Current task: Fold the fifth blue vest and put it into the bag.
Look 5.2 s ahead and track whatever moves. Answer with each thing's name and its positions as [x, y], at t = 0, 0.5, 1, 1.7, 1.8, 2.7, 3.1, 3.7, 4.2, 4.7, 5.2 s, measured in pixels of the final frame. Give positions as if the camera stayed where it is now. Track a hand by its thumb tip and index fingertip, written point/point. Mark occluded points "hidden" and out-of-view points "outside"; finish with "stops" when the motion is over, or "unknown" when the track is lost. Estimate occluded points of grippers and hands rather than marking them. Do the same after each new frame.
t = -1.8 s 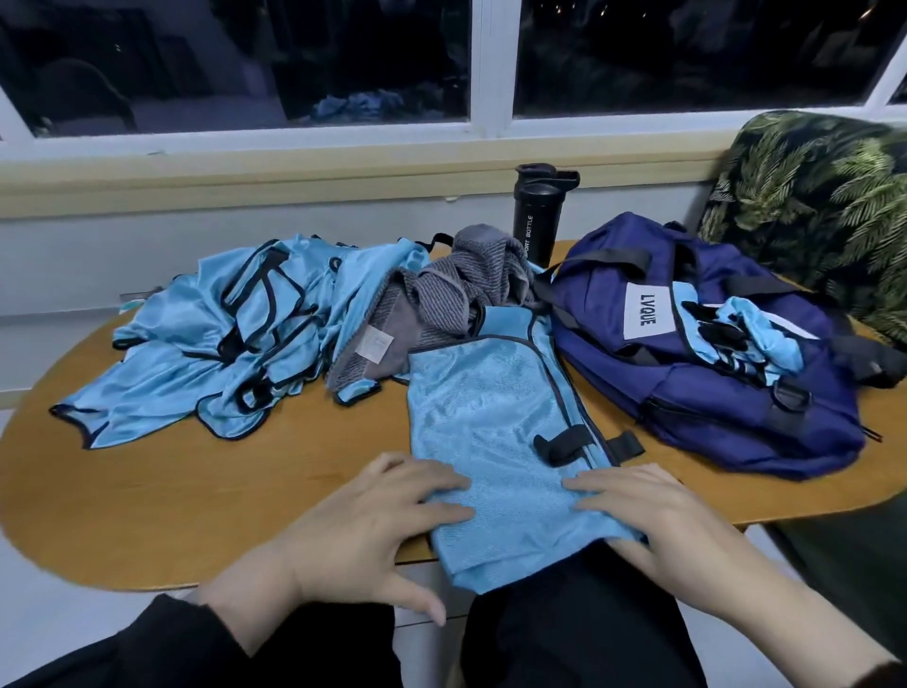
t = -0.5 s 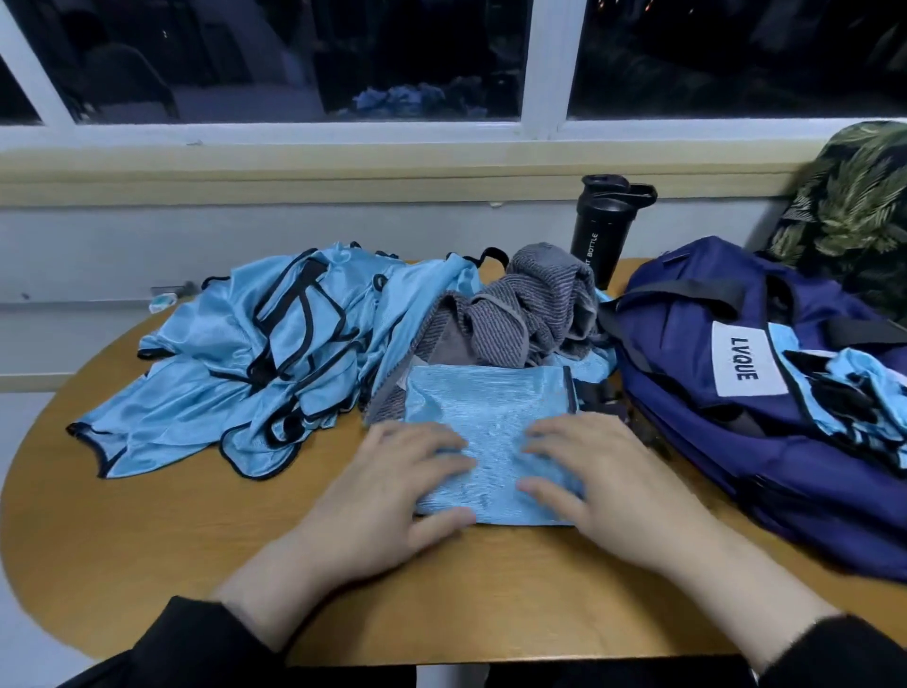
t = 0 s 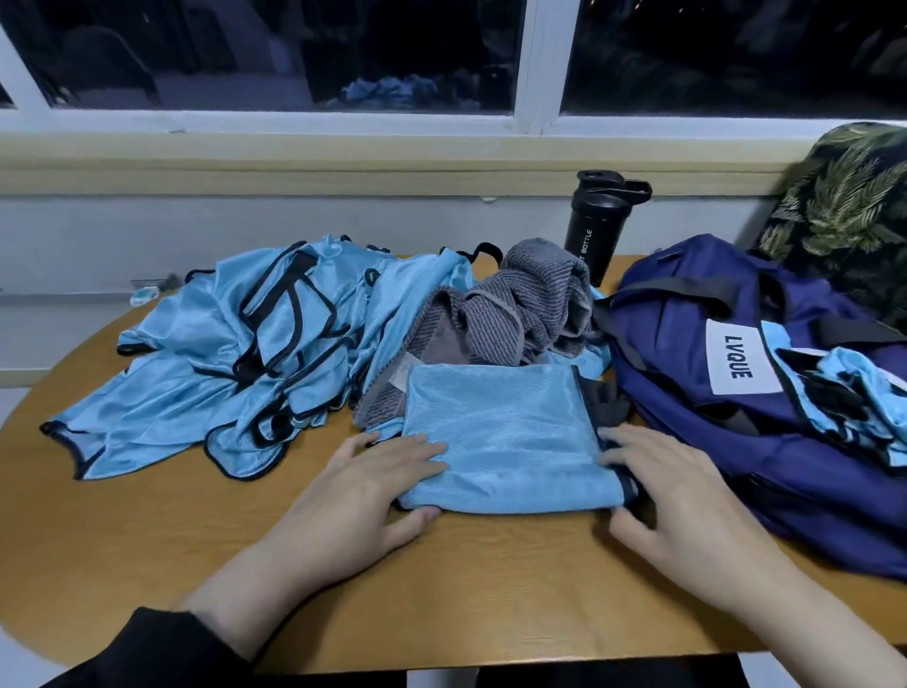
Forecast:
light blue vest with black trim: [507, 438] [507, 436] [528, 415] [507, 486] [504, 489] [515, 472] [590, 433] [796, 321] [883, 343] [874, 360] [874, 381]
purple duffel bag: [765, 394] [765, 394] [765, 394] [765, 394] [765, 394] [765, 394] [765, 394] [843, 440] [861, 411] outside outside
left hand: [441, 509]/[452, 456] [435, 491]/[449, 450] [408, 312]/[412, 331] [421, 458]/[428, 437] [422, 441]/[436, 414] [491, 420]/[505, 431] [582, 381]/[580, 382] [805, 284]/[792, 281] [891, 318]/[861, 323] [869, 327]/[841, 323] outside
right hand: [611, 513]/[596, 465] [591, 519]/[570, 454] [633, 355]/[606, 357] [569, 478]/[560, 441] [564, 478]/[554, 446] [542, 442]/[530, 424] [621, 407]/[604, 387] [905, 395]/outside outside outside outside

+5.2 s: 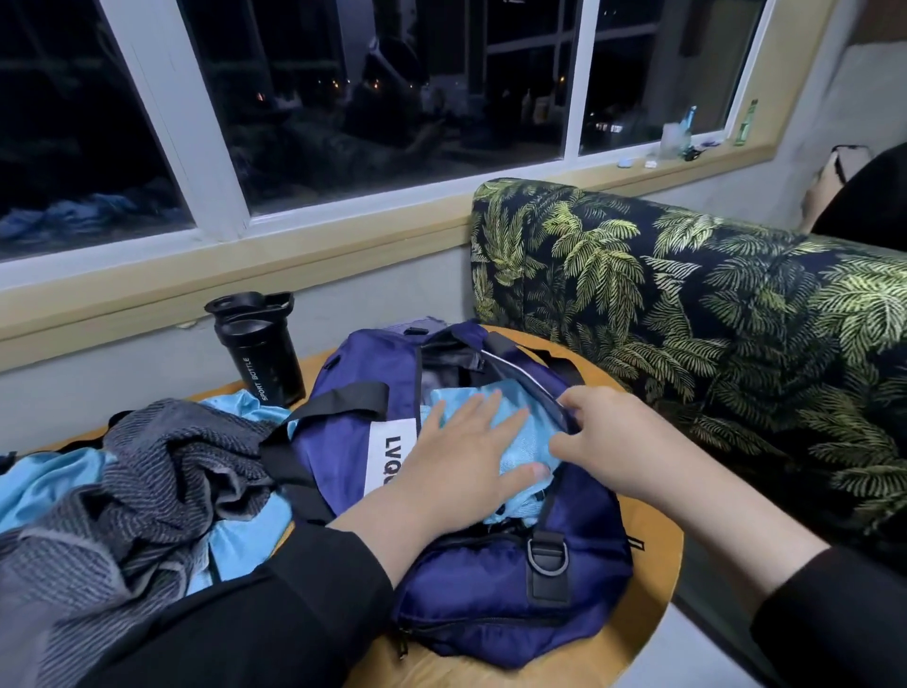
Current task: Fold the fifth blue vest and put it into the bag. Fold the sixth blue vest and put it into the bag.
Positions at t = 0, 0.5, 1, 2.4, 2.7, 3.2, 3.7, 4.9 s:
light blue vest with black trim: [499, 440] [493, 445] [486, 467] hidden hidden hidden hidden [405, 463]
purple duffel bag: [475, 494] [466, 489] [448, 417] stops
left hand: [542, 467]/[529, 410] [541, 492]/[551, 444] [471, 449]/[478, 443] outside outside outside outside unknown
right hand: [551, 436]/[558, 430] [569, 442]/[574, 450] [504, 448]/[510, 411] outside outside outside outside outside

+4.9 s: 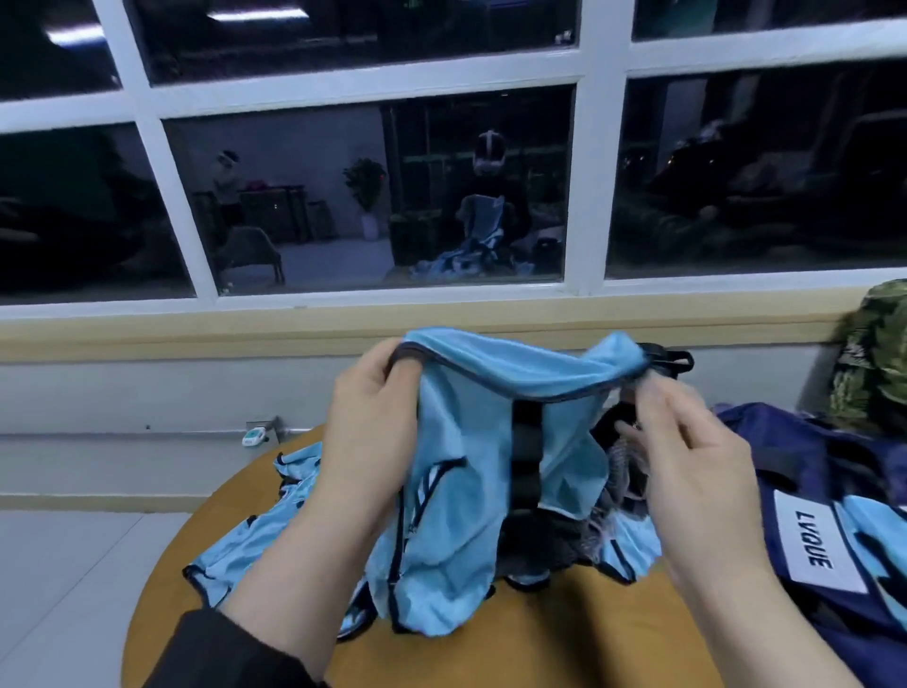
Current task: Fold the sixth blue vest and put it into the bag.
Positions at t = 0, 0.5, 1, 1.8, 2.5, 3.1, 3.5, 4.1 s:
light blue vest with black trim: [482, 468] [485, 502] [474, 459] [435, 561] [499, 555] [498, 481] [460, 479] [459, 436]
left hand: [413, 345]/[451, 346] [410, 389]/[395, 363] [456, 330]/[487, 323] [469, 511]/[454, 502] [455, 508]/[447, 481] [401, 296]/[402, 332] [435, 288]/[445, 292] [362, 238]/[364, 235]
right hand: [640, 391]/[621, 384] [567, 425]/[581, 430] [527, 449]/[555, 383] [543, 441]/[506, 432] [529, 498]/[550, 439] [629, 364]/[606, 366] [434, 420]/[460, 334] [571, 343]/[556, 360]

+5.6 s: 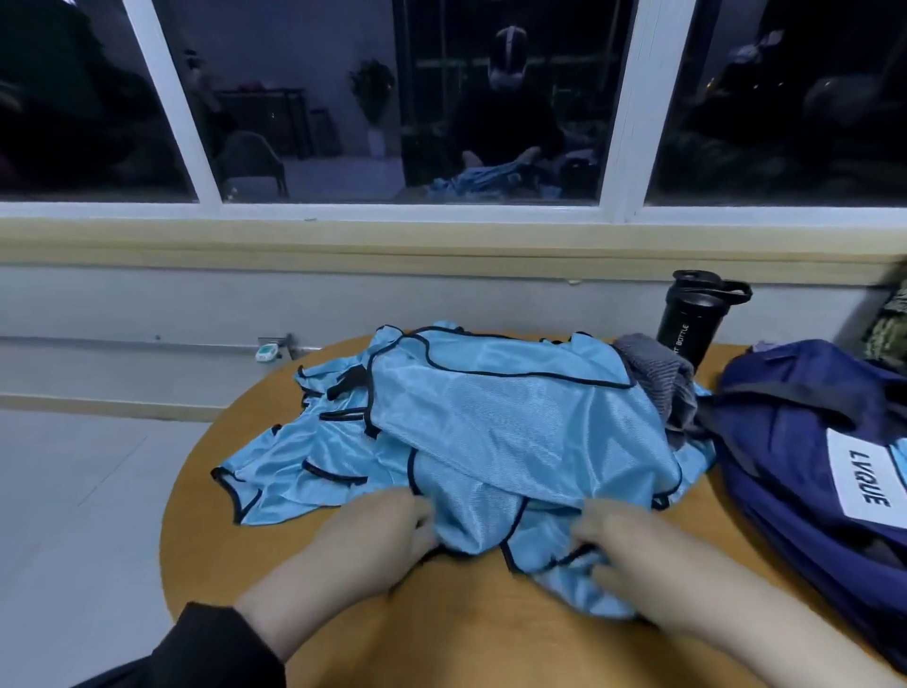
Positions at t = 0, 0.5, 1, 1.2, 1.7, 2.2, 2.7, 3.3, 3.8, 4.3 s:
light blue vest with black trim: [517, 447] [544, 398] [563, 405] [561, 417] [556, 276] [568, 366] [585, 228] [615, 297] [628, 326] [508, 386]
left hand: [441, 527]/[417, 538] [473, 258]/[476, 226] [468, 228]/[506, 205] [456, 189]/[506, 177] outside outside unknown
right hand: [601, 564]/[574, 556] [710, 277]/[673, 292] [715, 234]/[654, 287] [709, 220]/[702, 204] outside outside unknown

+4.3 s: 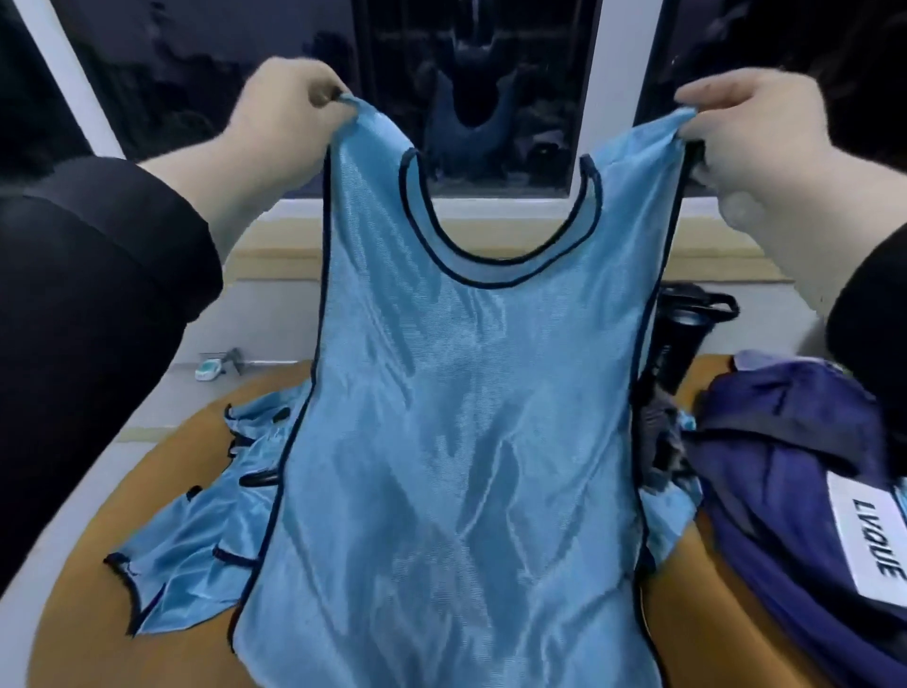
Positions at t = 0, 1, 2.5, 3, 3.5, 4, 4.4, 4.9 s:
light blue vest with black trim: [468, 440] [443, 574] [472, 573] [479, 553] [487, 568] [480, 585] [484, 592] [476, 624]
left hand: [348, 106]/[350, 115] [363, 660]/[364, 577] [518, 615]/[513, 607] [542, 566]/[515, 516] [554, 573]/[538, 540] outside outside outside
right hand: [683, 135]/[670, 100] [564, 666]/[552, 649] [643, 495]/[618, 444] [651, 501]/[674, 515] [645, 513]/[635, 478] [654, 481]/[648, 475] [666, 480]/[662, 483] [629, 423]/[639, 440]

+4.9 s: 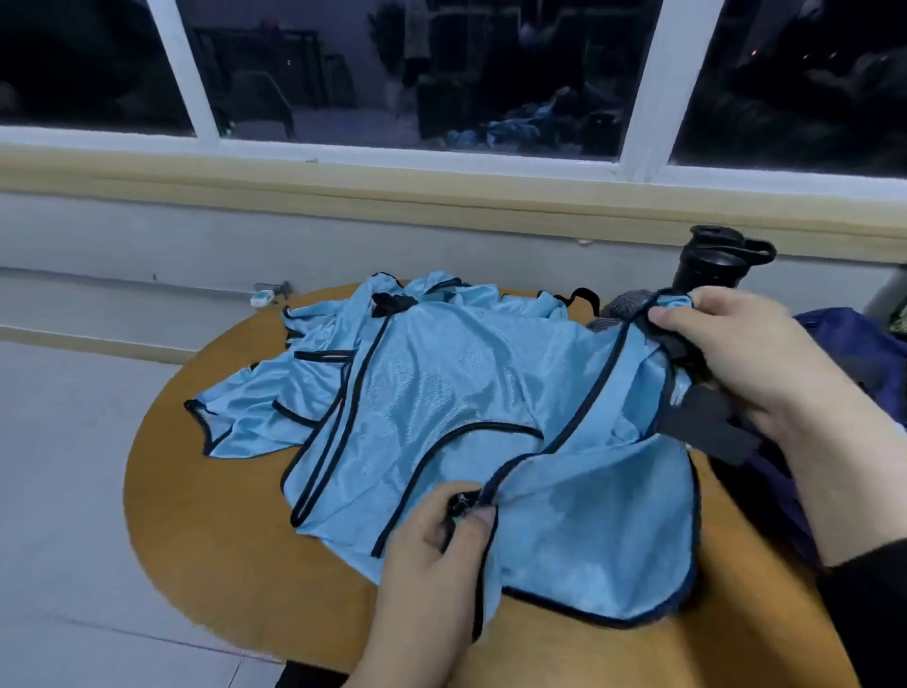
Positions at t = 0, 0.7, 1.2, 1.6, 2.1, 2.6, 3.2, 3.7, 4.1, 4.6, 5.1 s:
light blue vest with black trim: [489, 447] [438, 435] [437, 432] [423, 436] [405, 433] [391, 426] [416, 408] [459, 447] [528, 441] [601, 316] [591, 504]
left hand: [491, 493]/[507, 506] [645, 527]/[497, 425] [524, 446]/[523, 419] [517, 419]/[493, 388] [432, 468]/[445, 418] [321, 448]/[292, 414] [380, 504]/[389, 514] [503, 341]/[497, 277] [484, 358]/[480, 335] [526, 210]/[505, 189] [477, 605]/[491, 570]
right hand: [643, 299]/[651, 324] [579, 290]/[545, 318] [576, 278]/[561, 305] [539, 273]/[523, 293] [554, 235]/[546, 250] [456, 316]/[474, 306] [512, 315]/[517, 321] [549, 380]/[540, 363] [578, 319]/[556, 290] [722, 181]/[750, 194] [659, 650]/[652, 629]

